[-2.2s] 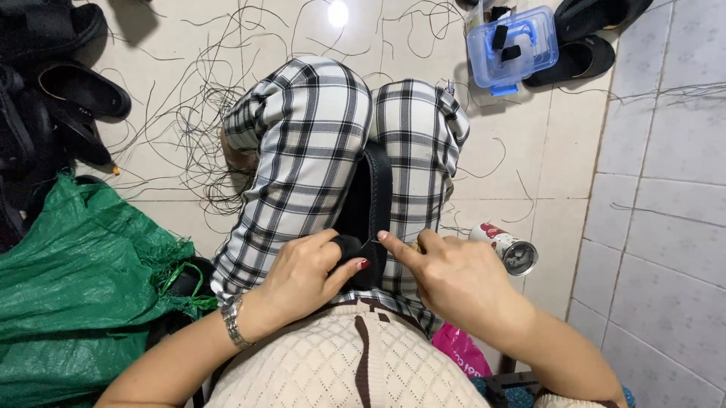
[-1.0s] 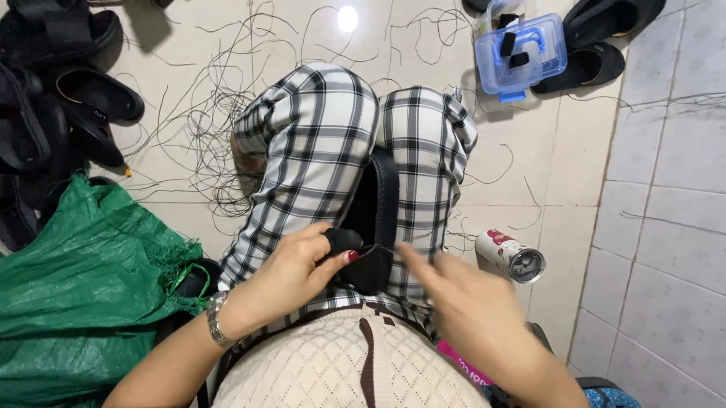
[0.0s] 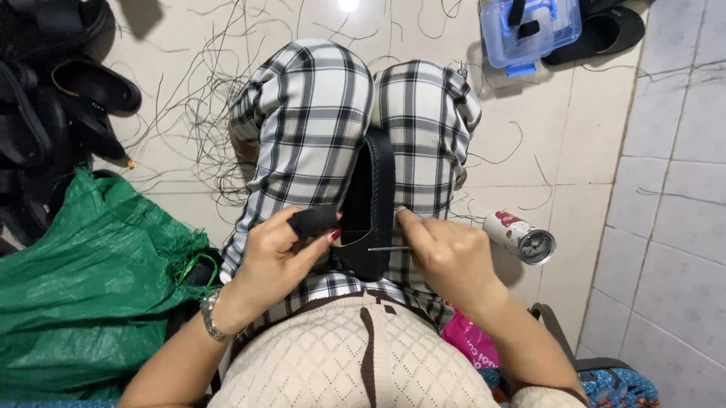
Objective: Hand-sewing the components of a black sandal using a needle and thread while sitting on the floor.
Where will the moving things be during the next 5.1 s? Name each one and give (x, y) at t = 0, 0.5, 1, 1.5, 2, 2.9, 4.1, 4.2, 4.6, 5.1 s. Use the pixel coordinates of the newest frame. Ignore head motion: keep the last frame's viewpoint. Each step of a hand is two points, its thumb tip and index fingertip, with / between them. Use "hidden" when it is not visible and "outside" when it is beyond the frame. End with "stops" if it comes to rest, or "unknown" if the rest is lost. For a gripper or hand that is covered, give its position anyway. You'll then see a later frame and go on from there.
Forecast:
wooden-handled sewing awl: (403, 248) (420, 244) (439, 239) (436, 223) (418, 229) (401, 231) (442, 259) (430, 249) (406, 252) (412, 245)
black sewing thread: (356, 231) (328, 221) (385, 239) (352, 236) hidden hidden (351, 226) (363, 232) (354, 226) (344, 220)
left hand: (334, 231)/(337, 226) (273, 232)/(270, 236) (350, 279)/(366, 231) (266, 279)/(261, 289) (361, 258)/(326, 260) (365, 254)/(342, 256) (327, 234)/(335, 201) (331, 241)/(336, 208) (336, 235)/(334, 233) (242, 213)/(236, 220)
right hand: (419, 223)/(404, 212) outside/(715, 252) (416, 255)/(415, 252) (405, 229)/(403, 222) (415, 240)/(389, 226) (404, 242)/(379, 225) (414, 272)/(409, 231) (398, 262)/(393, 249) (424, 239)/(411, 234) outside

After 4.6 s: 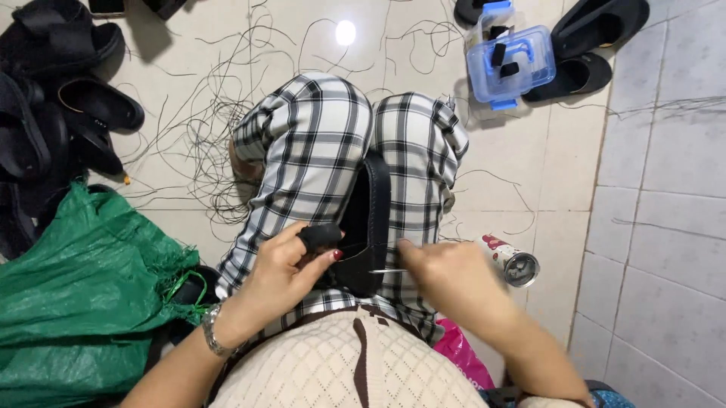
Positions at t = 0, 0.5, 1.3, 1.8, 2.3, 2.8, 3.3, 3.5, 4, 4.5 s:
black sandal: (364, 226) (364, 226) (364, 226) (364, 226) (393, 226) (394, 222) (369, 218) (370, 218) (368, 212) (368, 207)
wooden-handled sewing awl: (403, 271) (409, 264) (421, 252) (449, 229) (476, 206) (458, 223) (411, 250) (419, 249) (415, 239) (413, 239)
black sewing thread: (355, 244) (344, 237) (375, 248) (363, 245) (354, 243) (354, 243) (354, 243) hidden hidden hidden
left hand: (338, 252)/(336, 250) (247, 227)/(241, 233) (333, 284)/(309, 294) (306, 285)/(337, 252) (105, 248)/(91, 213) (316, 273)/(321, 264) (350, 225)/(327, 223) (378, 217)/(350, 207) (389, 203)/(352, 196) (391, 203)/(358, 190)
right hand: (421, 259)/(408, 254) (708, 219)/(704, 216) (390, 247)/(395, 255) (376, 306)/(372, 298) (441, 201)/(465, 153) (432, 207)/(471, 159) (420, 262)/(396, 238) (413, 258)/(388, 238) (415, 249)/(392, 228) (410, 249)/(390, 235)

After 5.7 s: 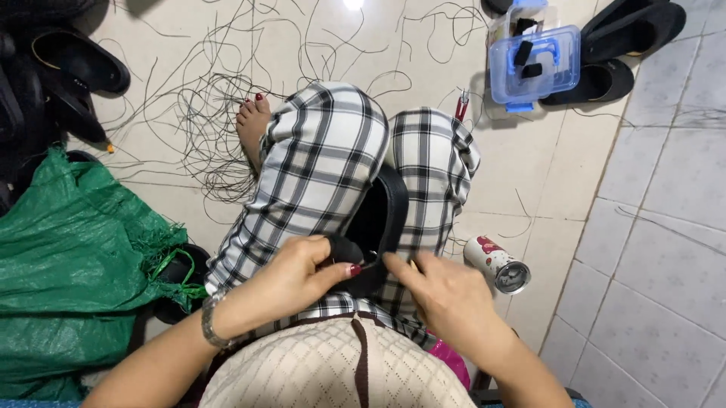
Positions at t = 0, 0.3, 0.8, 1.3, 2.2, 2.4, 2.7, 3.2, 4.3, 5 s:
wooden-handled sewing awl: (408, 263) (435, 281) (456, 273) (560, 273) (421, 269) (423, 309) (424, 290) (425, 261) (395, 254) (417, 266)
black sewing thread: hidden hidden (407, 270) (350, 250) (382, 251) (368, 245) (352, 238) (356, 247) (361, 248) hidden
left hand: (348, 271)/(343, 274) (364, 265)/(373, 218) (364, 259)/(367, 229) (192, 197)/(187, 202) (365, 229)/(341, 242) (366, 251)/(340, 254) (142, 179)/(162, 170) (313, 212)/(290, 188) (344, 273)/(347, 256) (348, 261)/(371, 225)
right hand: (417, 281)/(390, 254) (412, 290)/(409, 273) (432, 277)/(427, 278) (570, 293)/(582, 264) (395, 253)/(394, 260) (387, 301)/(388, 299) (425, 322)/(402, 296) (425, 272)/(394, 241) (409, 273)/(403, 248) (459, 310)/(429, 261)

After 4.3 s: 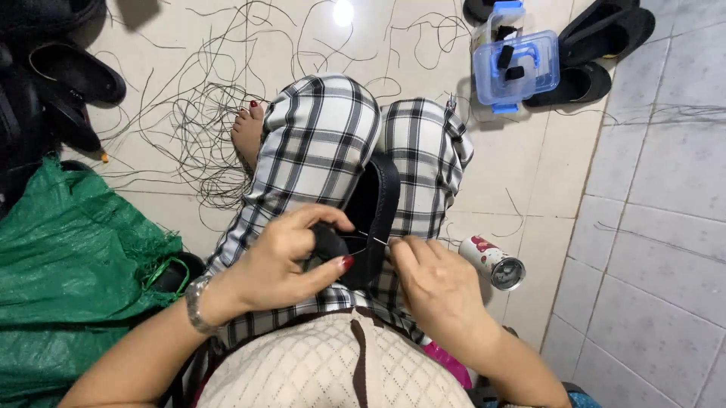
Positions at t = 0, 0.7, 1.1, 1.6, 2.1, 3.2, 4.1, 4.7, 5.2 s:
black sandal: (370, 220) (368, 208) (372, 214) (369, 216) (369, 216) (369, 216) (366, 220) (373, 221) (397, 229)
wooden-handled sewing awl: (389, 244) (411, 255) (424, 262) (542, 286) (662, 311) hidden (400, 243) (387, 241) (397, 240)
left hand: (338, 261)/(341, 244) (343, 251)/(365, 213) (362, 240)/(365, 216) (340, 272)/(340, 266) (211, 203)/(220, 183) (79, 140)/(71, 138) (380, 202)/(350, 197) (336, 272)/(350, 264) (356, 270)/(369, 249)
right hand: (404, 263)/(397, 237) (453, 299)/(423, 250) (402, 272)/(401, 273) (373, 264)/(363, 252) (675, 273)/(692, 269) (417, 277)/(395, 245) (406, 263)/(384, 230) (404, 265)/(394, 236) (445, 301)/(415, 265)

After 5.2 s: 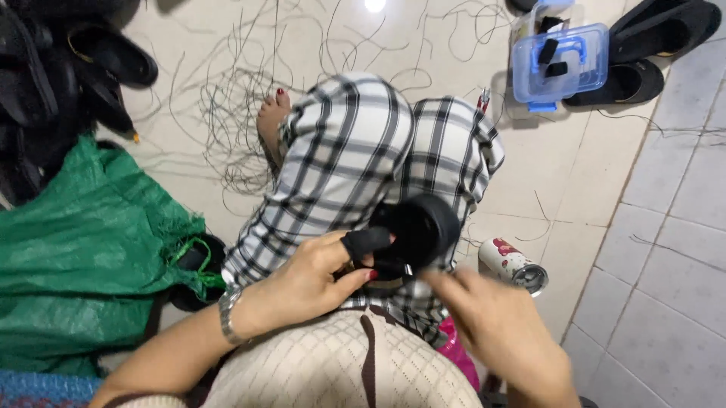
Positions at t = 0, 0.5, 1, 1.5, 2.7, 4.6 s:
black sandal: (408, 236) (377, 226) (386, 221) (379, 222) stops
wooden-handled sewing awl: (408, 247) (419, 247) (430, 247) (398, 239) (425, 249) (700, 298)
left hand: (365, 277)/(379, 257) (313, 252)/(304, 248) (368, 261)/(352, 255) (342, 261)/(322, 260) (344, 275)/(365, 227) (91, 144)/(58, 114)
right hand: (457, 309)/(426, 272) (469, 295)/(435, 251) (437, 265)/(404, 232) (412, 250)/(401, 232) (444, 272)/(415, 236) (694, 289)/(725, 297)

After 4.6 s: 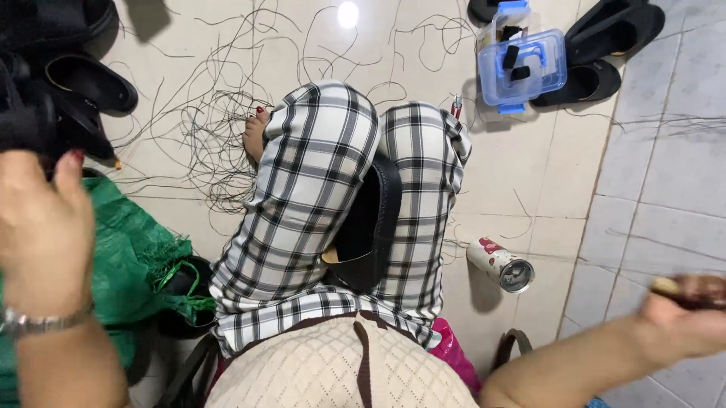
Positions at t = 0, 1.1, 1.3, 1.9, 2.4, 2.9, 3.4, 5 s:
wooden-handled sewing awl: (681, 289) (383, 329) (422, 247) (422, 254) (396, 249) (390, 233) (437, 270) (421, 252)
black sewing thread: (352, 236) (346, 229) (346, 229) hidden hidden hidden (400, 252) (380, 239)
left hand: (83, 155)/(50, 125) (294, 234)/(287, 233) (93, 164)/(70, 171) (371, 212)/(347, 211) (382, 232)/(338, 226) (350, 263)/(364, 257) (354, 250)/(367, 208) (352, 234)/(338, 239)
right hand: (674, 280)/(704, 287) (397, 345)/(371, 321) (417, 264)/(398, 230) (434, 272)/(395, 231) (401, 247)/(389, 230) (406, 243)/(399, 234) (422, 280)/(416, 244) (399, 253)/(401, 228)

